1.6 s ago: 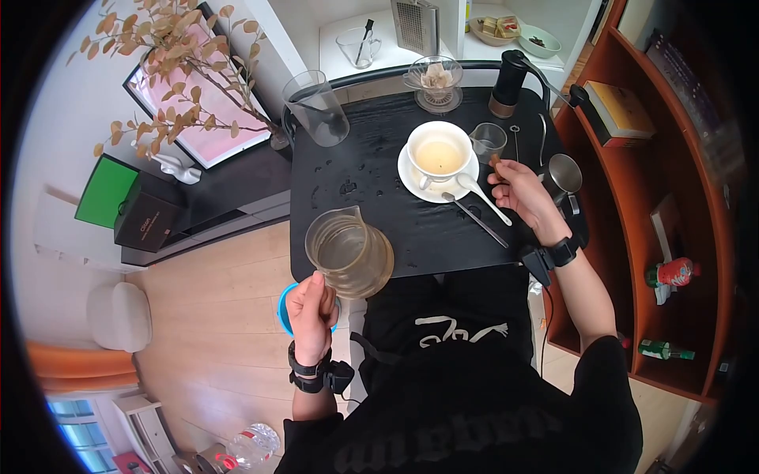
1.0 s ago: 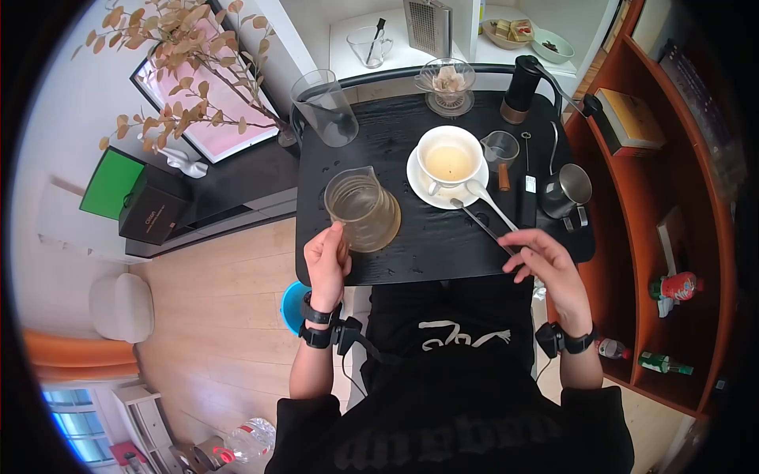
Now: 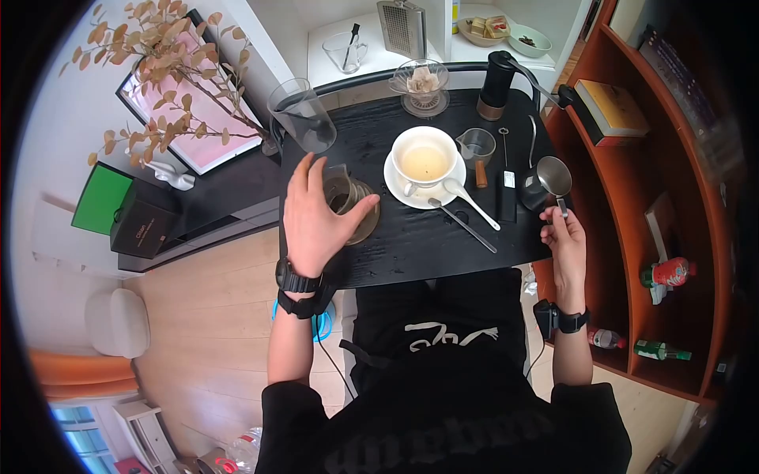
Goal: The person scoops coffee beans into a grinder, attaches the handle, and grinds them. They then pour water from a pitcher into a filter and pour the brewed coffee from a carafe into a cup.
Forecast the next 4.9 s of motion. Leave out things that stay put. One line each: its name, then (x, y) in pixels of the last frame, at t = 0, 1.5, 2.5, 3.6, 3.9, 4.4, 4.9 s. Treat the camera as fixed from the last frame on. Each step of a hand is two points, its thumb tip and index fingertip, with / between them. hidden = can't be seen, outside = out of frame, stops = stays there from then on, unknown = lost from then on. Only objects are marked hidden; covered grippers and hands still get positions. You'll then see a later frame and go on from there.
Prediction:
steel gooseneck kettle: (547, 184) (517, 214) (506, 177) (511, 144) (510, 136) stops
left hand: (364, 197)/(322, 159) (351, 187)/(323, 170) (354, 182)/(324, 161) (358, 182)/(328, 158) unknown
right hand: (557, 208)/(548, 211) (554, 225)/(558, 248) (544, 191)/(547, 208) (545, 162)/(540, 151) (540, 159)/(536, 142) (537, 146)/(535, 124) (541, 142)/(542, 125)

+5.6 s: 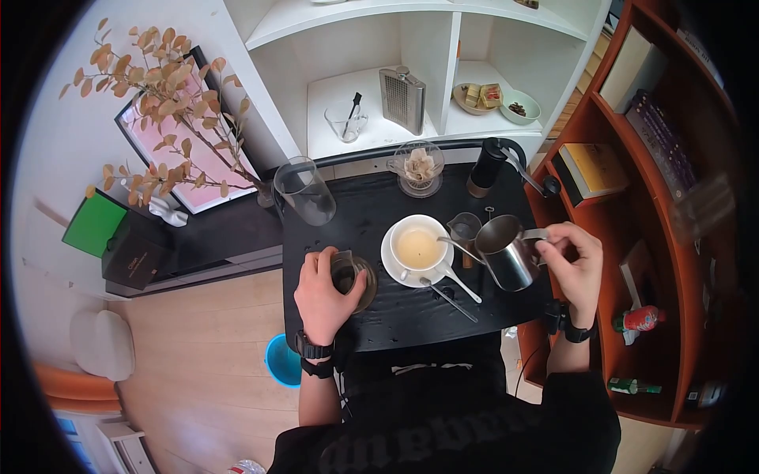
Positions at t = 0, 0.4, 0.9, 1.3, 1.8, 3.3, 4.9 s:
ribbed glass carafe: (352, 280) (352, 280) (352, 280) (352, 280) (352, 280) (330, 305) (339, 295)
steel gooseneck kettle: (508, 252) (538, 239) (526, 243) (523, 238) stops
right hand: (540, 244)/(546, 237) (565, 245)/(571, 240) (549, 258)/(553, 258) (531, 267)/(536, 268) (544, 266)/(544, 248) (516, 276)/(512, 269) (510, 279)/(506, 274)

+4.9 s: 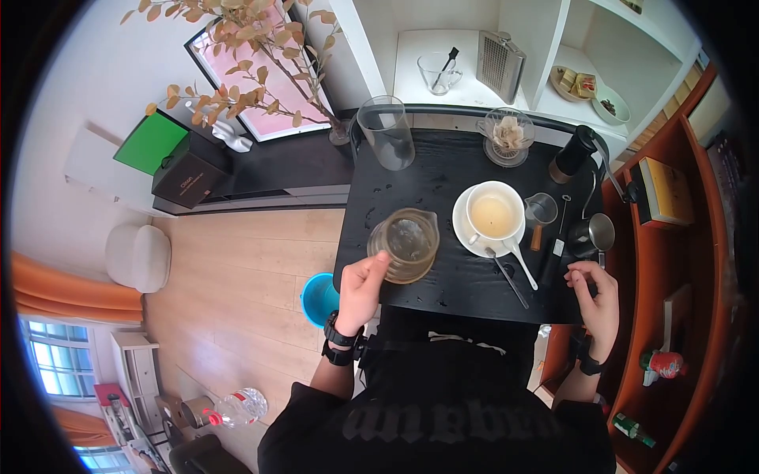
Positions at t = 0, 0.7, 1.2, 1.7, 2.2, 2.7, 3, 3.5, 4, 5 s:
ribbed glass carafe: (404, 244) (423, 240) (421, 236) (424, 226) (434, 226) (434, 226) (434, 226) (434, 226) (419, 218) (460, 223)
small glass cup with wooden handle: (540, 211) (540, 211) (540, 211) (542, 210) (549, 197) (526, 200) (544, 204) stops
left hand: (382, 254)/(377, 285) (387, 247)/(385, 279) (393, 243)/(388, 276) (394, 236)/(395, 258) (436, 244)/(385, 195) (444, 232)/(405, 193) (444, 233)/(404, 194) (413, 244)/(384, 223) (377, 213)/(379, 236) (469, 205)/(446, 211)
right hand: (576, 274)/(573, 268) (560, 275)/(560, 265) (534, 252)/(553, 232) (536, 239)/(543, 230) (553, 234)/(546, 224) (548, 238)/(545, 220) (558, 234)/(549, 224) (544, 258)/(558, 240) (560, 264)/(560, 246) (564, 290)/(558, 277)

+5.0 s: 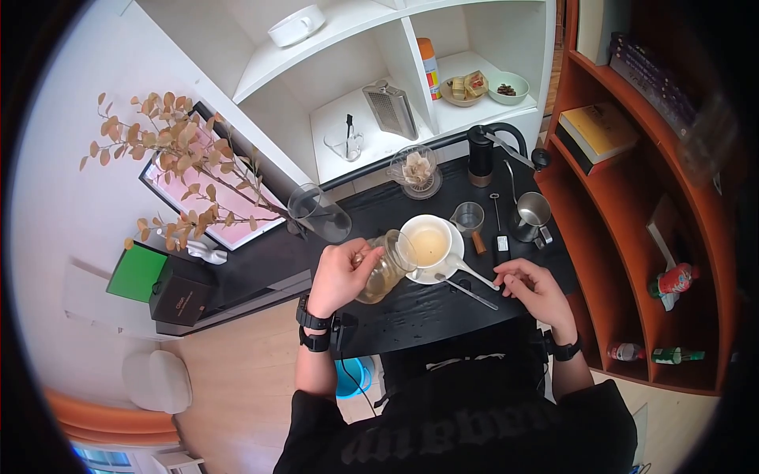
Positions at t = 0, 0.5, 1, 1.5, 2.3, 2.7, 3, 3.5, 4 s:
ribbed glass carafe: (383, 267) (366, 263) (357, 264) stops
left hand: (382, 250)/(368, 262) (337, 275)/(348, 290) (339, 281)/(347, 291) (334, 294)/(327, 295) (342, 299)/(334, 295) (342, 301)/(336, 297) (351, 299)/(333, 288) (375, 279)/(329, 247) (373, 256)/(331, 236)
right hand: (507, 279)/(497, 271) (503, 276)/(493, 270) (506, 268)/(500, 257) (507, 260)/(498, 254) (499, 272)/(490, 272) (503, 272)/(494, 273) (485, 276)/(474, 275) (480, 265)/(470, 263) (512, 251)/(501, 249)

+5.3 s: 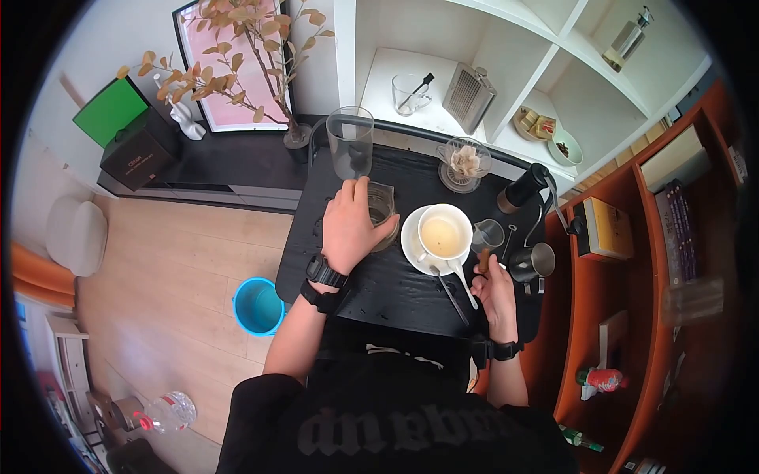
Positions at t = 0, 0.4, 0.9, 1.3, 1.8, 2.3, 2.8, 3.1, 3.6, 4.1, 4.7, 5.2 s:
glass dripper with paper filter: (465, 162) (465, 162) (465, 162) (465, 162) (465, 162) (459, 161) (391, 161) (368, 181) (360, 193) (374, 187) stops
left hand: (392, 217)/(367, 179) (392, 217)/(367, 179) (393, 217)/(368, 179) (393, 217)/(369, 179) (397, 224)/(368, 170) (348, 275)/(318, 226) (332, 282)/(304, 241) (337, 282)/(307, 242) (341, 278)/(320, 239) (336, 275)/(321, 238) (348, 260)/(336, 226) (380, 215)/(357, 152)
right hand: (492, 258)/(480, 255) (490, 259)/(488, 250) (501, 258)/(485, 255) (482, 268)/(483, 260) (500, 199)/(502, 182) (453, 177)/(466, 128) (397, 191)/(390, 116) (372, 210)/(361, 142) (368, 224)/(354, 154) (458, 287)/(459, 242) (543, 287)/(543, 284) (532, 288)/(526, 289)

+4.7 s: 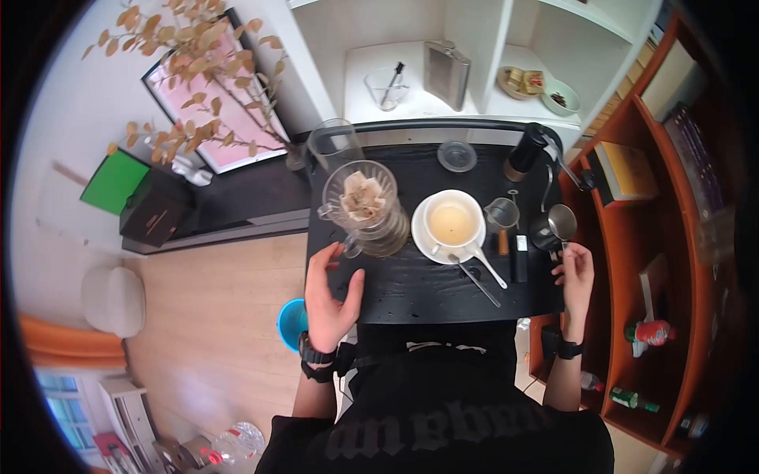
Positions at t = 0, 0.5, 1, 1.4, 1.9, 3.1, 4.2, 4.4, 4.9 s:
steel gooseneck kettle: (554, 228) (552, 234) (570, 259) (541, 251) (422, 233) (401, 227) (399, 228) (399, 228) (482, 250)
left hand: (357, 272)/(336, 243) (374, 222)/(333, 168) (388, 216)/(353, 157) (383, 216)/(348, 160) (381, 218)/(342, 161) stops
right hand: (568, 252)/(568, 248) (557, 254)/(550, 258) (589, 283)/(586, 294) (584, 268)/(584, 279) (512, 209)/(520, 220) (482, 189)/(498, 192) (483, 190)/(501, 197) (484, 192)/(501, 199) (559, 254)/(559, 259)

